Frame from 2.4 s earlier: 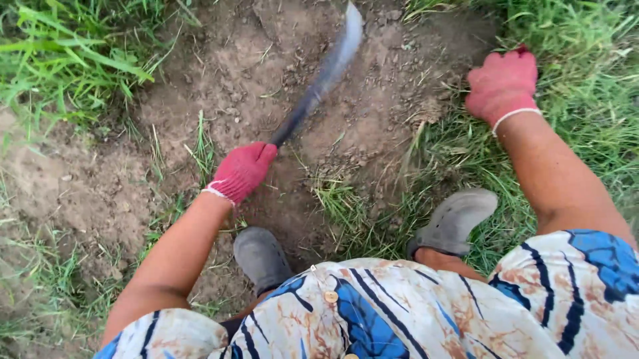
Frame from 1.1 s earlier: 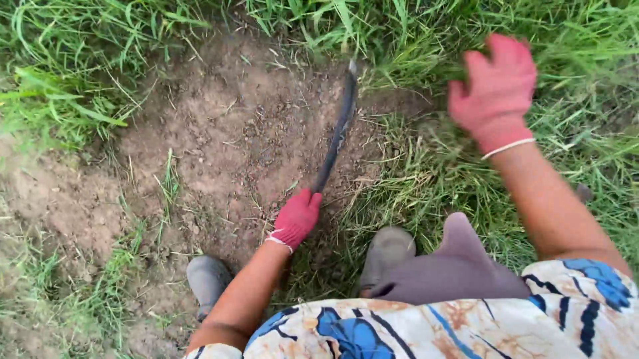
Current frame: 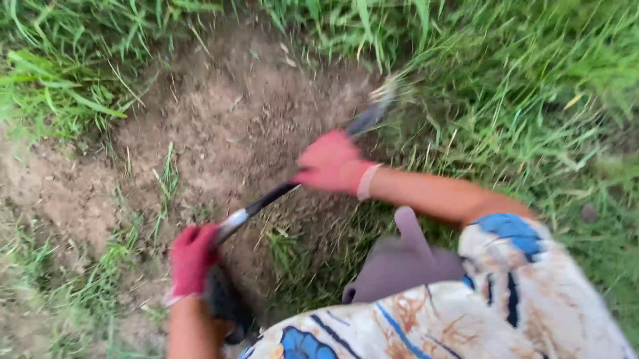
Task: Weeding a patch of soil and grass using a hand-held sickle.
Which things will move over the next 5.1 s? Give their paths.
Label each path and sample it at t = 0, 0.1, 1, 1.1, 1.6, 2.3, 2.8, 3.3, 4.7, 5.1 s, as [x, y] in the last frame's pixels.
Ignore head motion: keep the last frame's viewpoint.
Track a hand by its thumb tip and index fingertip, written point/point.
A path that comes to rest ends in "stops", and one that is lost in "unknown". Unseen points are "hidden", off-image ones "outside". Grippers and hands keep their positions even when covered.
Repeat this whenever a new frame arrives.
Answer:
long curved sickle with wooden handle: [295, 182] [272, 175] [343, 157] [296, 154] [292, 159] [256, 171] [286, 156] [332, 144] [354, 147] [346, 124]
left hand: [214, 221]/[216, 224] [194, 228]/[196, 230] [252, 184]/[248, 189] [202, 198]/[201, 201] [205, 195]/[203, 204] [172, 226]/[172, 232] [200, 209]/[201, 207] [226, 192]/[224, 191] [272, 202]/[261, 193] [272, 185]/[260, 182]
right hand: [299, 178]/[323, 165] [278, 181]/[297, 169] [351, 150]/[371, 145] [302, 154]/[325, 146] [307, 154]/[329, 145] [264, 177]/[292, 162] [298, 153]/[322, 141] [331, 142]/[357, 130] [355, 148]/[388, 136] [346, 129]/[370, 115]

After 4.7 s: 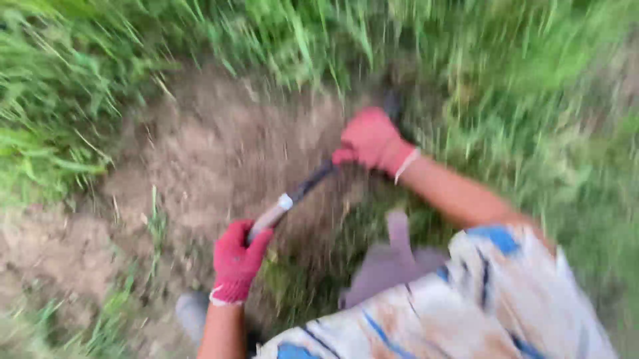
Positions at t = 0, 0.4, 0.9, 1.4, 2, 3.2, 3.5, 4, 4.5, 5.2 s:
long curved sickle with wooden handle: [327, 168] [316, 147] [286, 179] [306, 180] [295, 171] [309, 161] [333, 175] [357, 168] [381, 166] [328, 168]
left hand: [258, 234]/[246, 227] [254, 217]/[244, 216] [201, 243]/[198, 241] [234, 245]/[228, 239] [226, 237]/[225, 236] [240, 212]/[240, 211] [260, 237]/[252, 231] [265, 226]/[256, 211] [293, 226]/[283, 211] [246, 230]/[240, 222]
right hand: [329, 169]/[359, 152] [316, 153]/[338, 135] [290, 180]/[323, 162] [308, 177]/[340, 157] [299, 167]/[324, 148] [320, 158]/[349, 144] [332, 171]/[363, 159] [352, 171]/[383, 157] [375, 171]/[410, 164] [332, 168]/[365, 161]

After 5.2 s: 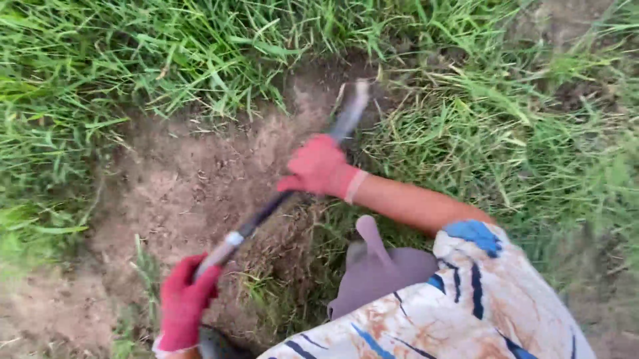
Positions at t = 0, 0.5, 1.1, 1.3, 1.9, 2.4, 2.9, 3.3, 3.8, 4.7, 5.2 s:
long curved sickle with wooden handle: [289, 190] [330, 178] [358, 177] [282, 169] [332, 148] [342, 153] [355, 156] [347, 137] [332, 157] [351, 137] [354, 135]
left hand: [221, 265]/[216, 258] [252, 241]/[247, 225] [280, 216]/[271, 202] [215, 230]/[214, 232] [271, 222]/[268, 217] [285, 219]/[280, 208] [297, 214]/[292, 205] [293, 204]/[287, 191] [286, 228]/[283, 219] [289, 215]/[280, 194] [294, 219]/[286, 190]
right hand: [289, 190]/[321, 177] [323, 173]/[357, 164] [359, 165]/[388, 164] [285, 166]/[308, 160] [320, 149]/[353, 142] [335, 140]/[363, 140] [350, 138]/[377, 141] [347, 125]/[364, 130] [330, 135]/[354, 139] [346, 105]/[369, 115] [347, 105]/[372, 114]

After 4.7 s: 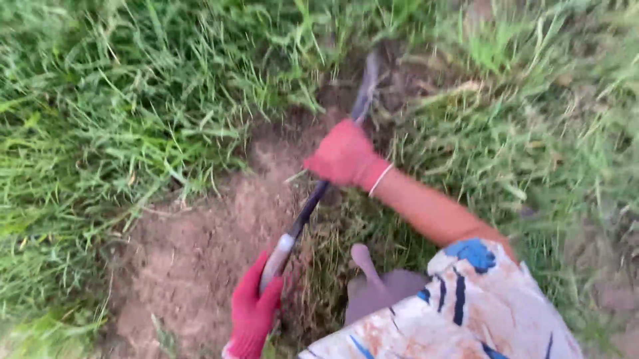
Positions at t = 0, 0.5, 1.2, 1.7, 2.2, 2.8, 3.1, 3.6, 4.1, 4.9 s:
long curved sickle with wooden handle: [326, 182] [328, 181] [367, 158] [343, 157] [339, 166] [344, 151] [361, 163] [373, 144] [347, 150] [354, 148]
left hand: [283, 272]/[271, 252] [287, 277]/[277, 247] [309, 242]/[298, 212] [301, 244]/[289, 215] [298, 252]/[285, 222] [309, 227]/[303, 208] [312, 236]/[300, 207] [314, 220]/[307, 196] [307, 233]/[295, 210] [305, 222]/[292, 198]
right hand: [313, 154]/[340, 156] [314, 155]/[341, 155] [352, 131]/[374, 137] [327, 131]/[349, 134] [323, 135]/[348, 138] [327, 119]/[350, 124] [353, 129]/[370, 135] [361, 96]/[374, 107] [332, 105]/[352, 115] [347, 101]/[358, 108]

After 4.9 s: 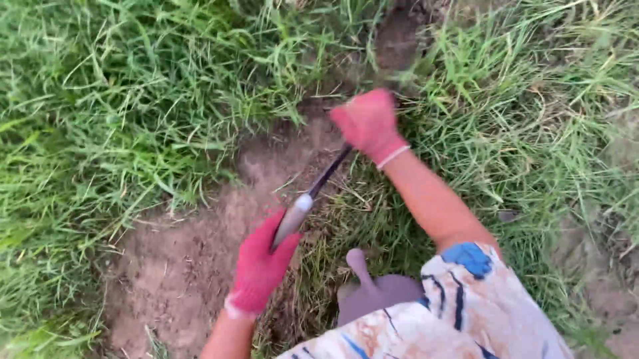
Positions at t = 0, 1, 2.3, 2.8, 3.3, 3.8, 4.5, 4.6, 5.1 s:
long curved sickle with wooden handle: [343, 153] [375, 138] [341, 199] [308, 217] [115, 334] [183, 279] [127, 285] [98, 347] [138, 344]
left hand: [297, 227]/[284, 204] [313, 217]/[302, 197] [305, 255]/[300, 235] [279, 276]/[272, 262] outside [209, 325]/[211, 319] [146, 323]/[149, 316] outside/[108, 350] outside
right hand: [335, 107]/[347, 114] [368, 98]/[377, 106] [327, 161]/[346, 161] [284, 185]/[308, 185] [259, 222]/[261, 208] [246, 263]/[249, 246] [240, 261]/[246, 246] [210, 305]/[215, 291] [153, 278]/[154, 274]

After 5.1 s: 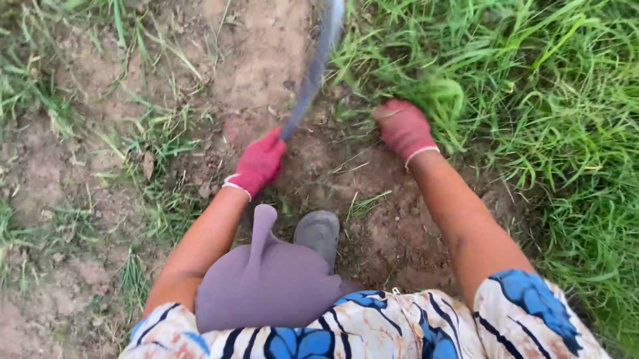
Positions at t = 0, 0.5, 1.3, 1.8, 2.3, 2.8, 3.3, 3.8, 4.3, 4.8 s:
long curved sickle with wooden handle: [303, 103] [324, 122] [278, 76] [335, 103] [340, 112] [330, 124] [251, 79] [316, 148] [343, 111] [341, 106]
left hand: [277, 141]/[277, 124] [290, 136]/[293, 125] [272, 123]/[268, 99] [297, 129]/[299, 113] [300, 139]/[308, 114] [304, 162]/[310, 149] [258, 123]/[263, 129] [277, 168]/[276, 167] [303, 137]/[302, 136] [298, 134]/[296, 132]
right hand: [382, 120]/[383, 119] [393, 112]/[395, 102] [401, 110]/[403, 105] [404, 107]/[407, 102] [408, 115]/[410, 112] [368, 101]/[371, 95] [409, 115]/[404, 112] [409, 115]/[408, 108] [414, 120]/[416, 114] [426, 124]/[430, 124]

